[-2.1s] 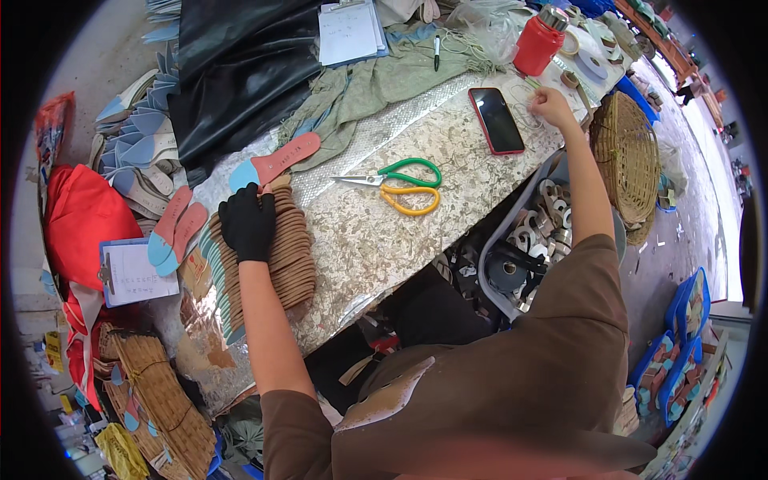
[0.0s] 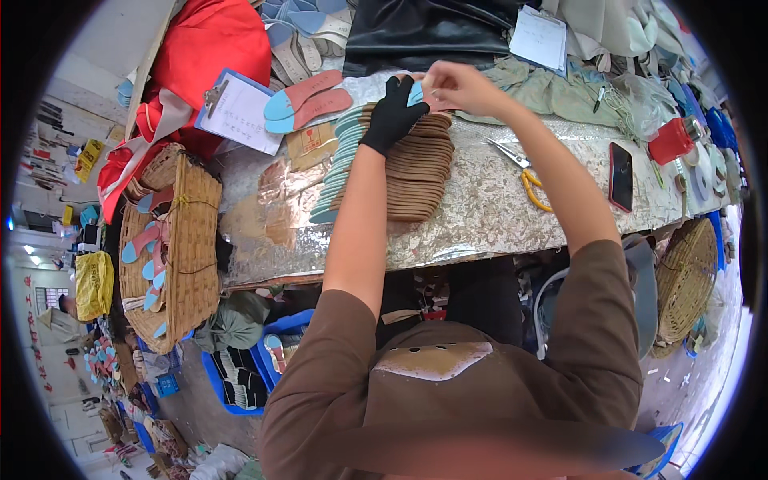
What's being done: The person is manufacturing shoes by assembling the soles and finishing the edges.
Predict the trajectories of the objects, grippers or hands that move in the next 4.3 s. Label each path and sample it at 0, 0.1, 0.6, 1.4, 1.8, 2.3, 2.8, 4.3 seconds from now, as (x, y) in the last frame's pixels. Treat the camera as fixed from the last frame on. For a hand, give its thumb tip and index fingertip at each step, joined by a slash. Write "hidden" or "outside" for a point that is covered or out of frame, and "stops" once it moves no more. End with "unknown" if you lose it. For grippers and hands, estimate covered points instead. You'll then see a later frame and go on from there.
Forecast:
stack of brown insoles with light blue tips: (402, 166) (402, 166) (395, 162) (386, 169) (370, 162) (359, 169) (369, 176) (377, 172)
white rubber band: hidden hidden hidden (396, 168) (370, 166) (365, 171) (383, 180) (390, 169)
left hand: (428, 102)/(420, 75) (428, 104)/(425, 96) (431, 110)/(418, 116) (402, 106)/(404, 108) (374, 104)/(367, 105) (325, 215)/(317, 142) (374, 237)/(322, 174) (394, 237)/(376, 178)
right hand: (449, 90)/(444, 81) (433, 102)/(429, 94) (438, 117)/(456, 131) (372, 275)/(375, 222) (351, 276)/(359, 230) (381, 175)/(379, 162) (348, 141)/(357, 92) (417, 181)/(424, 143)

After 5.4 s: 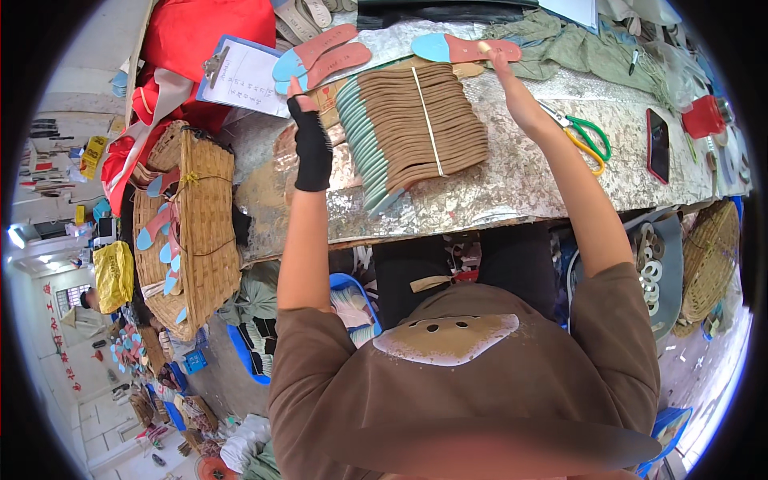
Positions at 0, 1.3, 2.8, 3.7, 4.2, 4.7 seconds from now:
stack of brown insoles with light blue tips: (415, 128) (415, 128) (437, 141) stops
white rubber band: (427, 121) (427, 121) (446, 141) stops
left hand: (315, 94)/(315, 74) (448, 247)/(429, 212) (404, 199)/(390, 154) (402, 201)/(387, 156) stops
right hand: (487, 55)/(479, 40) (440, 76)/(440, 52) (492, 233)/(501, 209) (488, 228)/(500, 202) (483, 224)/(495, 198) (483, 213)/(495, 186)

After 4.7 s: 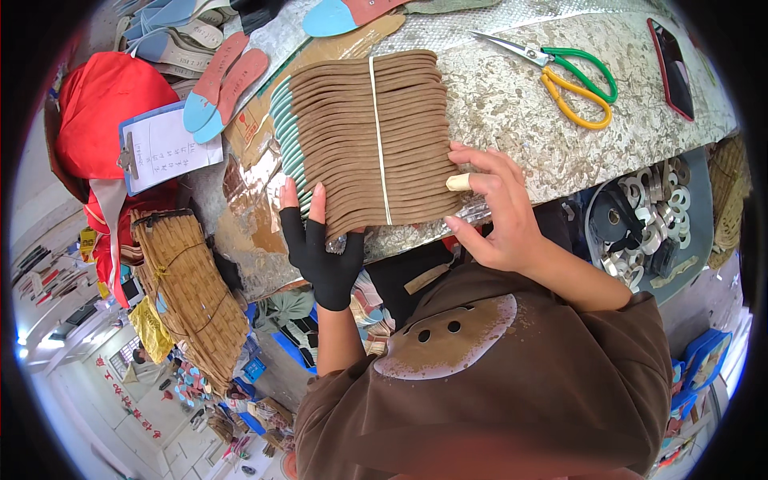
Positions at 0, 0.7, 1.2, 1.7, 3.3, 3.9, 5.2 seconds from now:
right hand: (453, 217)/(458, 185) (448, 203)/(455, 164) (444, 195)/(451, 153) (438, 190)/(446, 141) (420, 159)/(428, 112) (419, 147)/(429, 99) (407, 120)/(417, 75)

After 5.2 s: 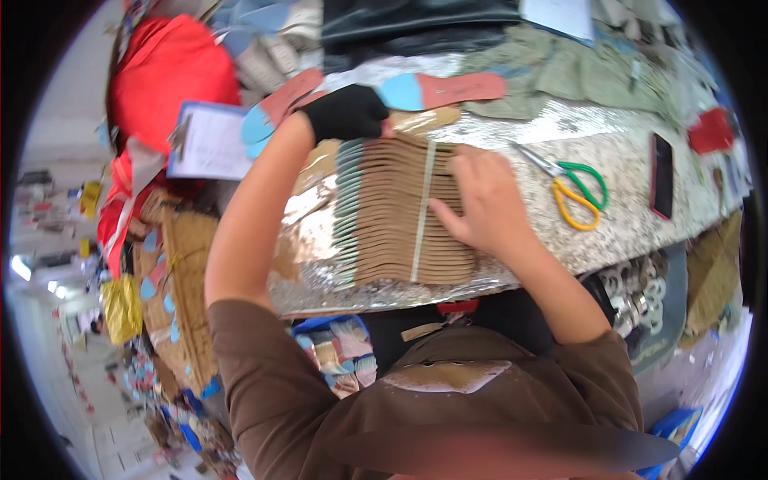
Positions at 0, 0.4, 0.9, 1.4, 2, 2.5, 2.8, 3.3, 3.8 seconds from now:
pink insole with blue toe: (440, 90) (440, 90) (440, 90) (440, 90) (440, 90) (440, 90) (440, 90) (477, 70) (570, 146)
pink insole with blue toe: (406, 140) (403, 139) (394, 139) (394, 133) (379, 122) (383, 59) (430, 87) (466, 84) (547, 143)
left hand: (387, 135)/(378, 128) (377, 133)/(372, 125) (383, 132)/(374, 127) (378, 124)/(388, 119) (345, 106)/(359, 105) (339, 57)/(348, 44) (413, 114)/(394, 73) (428, 81)/(424, 51) (507, 126)/(509, 102)
right hand: (439, 201)/(457, 169) (430, 205)/(449, 174) (429, 204)/(451, 174) (424, 202)/(435, 158) (417, 199)/(420, 157) (424, 199)/(429, 158) (468, 215)/(471, 174) (526, 220)/(535, 192) (567, 213)/(584, 186)

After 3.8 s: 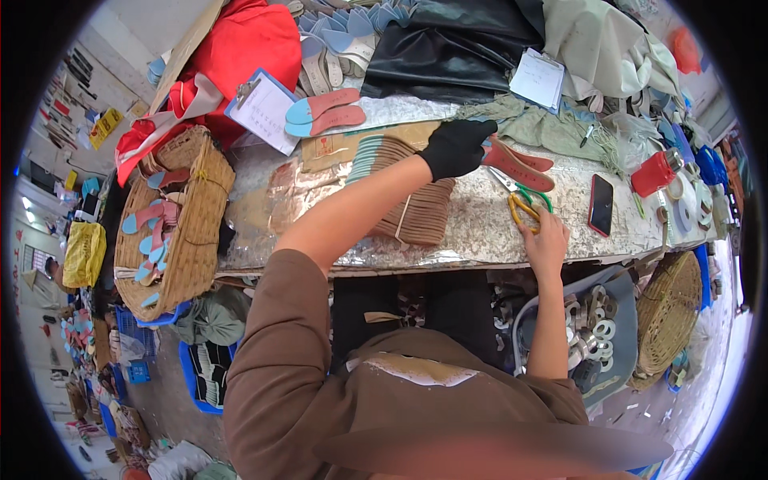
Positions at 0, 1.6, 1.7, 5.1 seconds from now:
pink insole with blue toe: (510, 164) (502, 140) (492, 136) (505, 147)
scissors with green and yellow handles: (517, 194) hidden hidden (558, 207)
left hand: (485, 150)/(489, 135) (317, 268)/(310, 246) (312, 269)/(304, 248) (310, 311)/(284, 231)
right hand: (524, 230)/(538, 210) (493, 156)/(494, 143) (484, 157)/(485, 144) (643, 257)/(634, 214)

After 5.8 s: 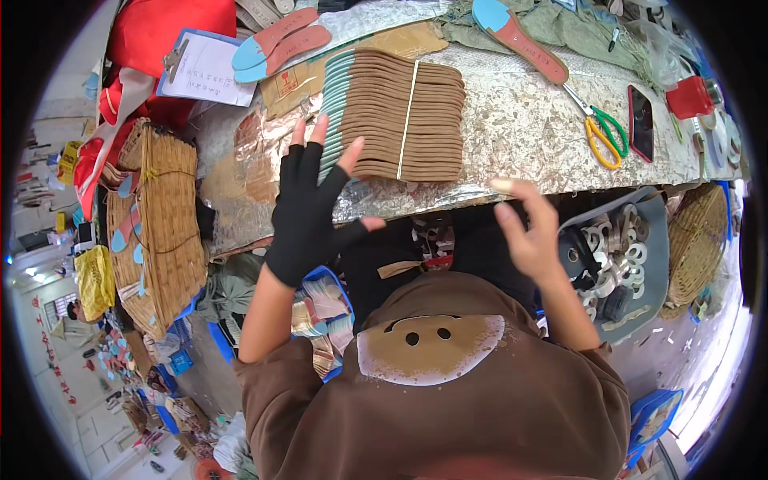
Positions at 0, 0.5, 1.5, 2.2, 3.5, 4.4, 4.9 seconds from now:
left hand: (372, 218)/(356, 139) (360, 181)/(376, 125) (353, 183)/(368, 132) stops
right hand: (508, 206)/(504, 183) (458, 216)/(464, 189) (454, 204)/(460, 178) (446, 196)/(460, 164) (434, 172)/(451, 134) (431, 162)/(450, 130) (432, 155)/(453, 121)

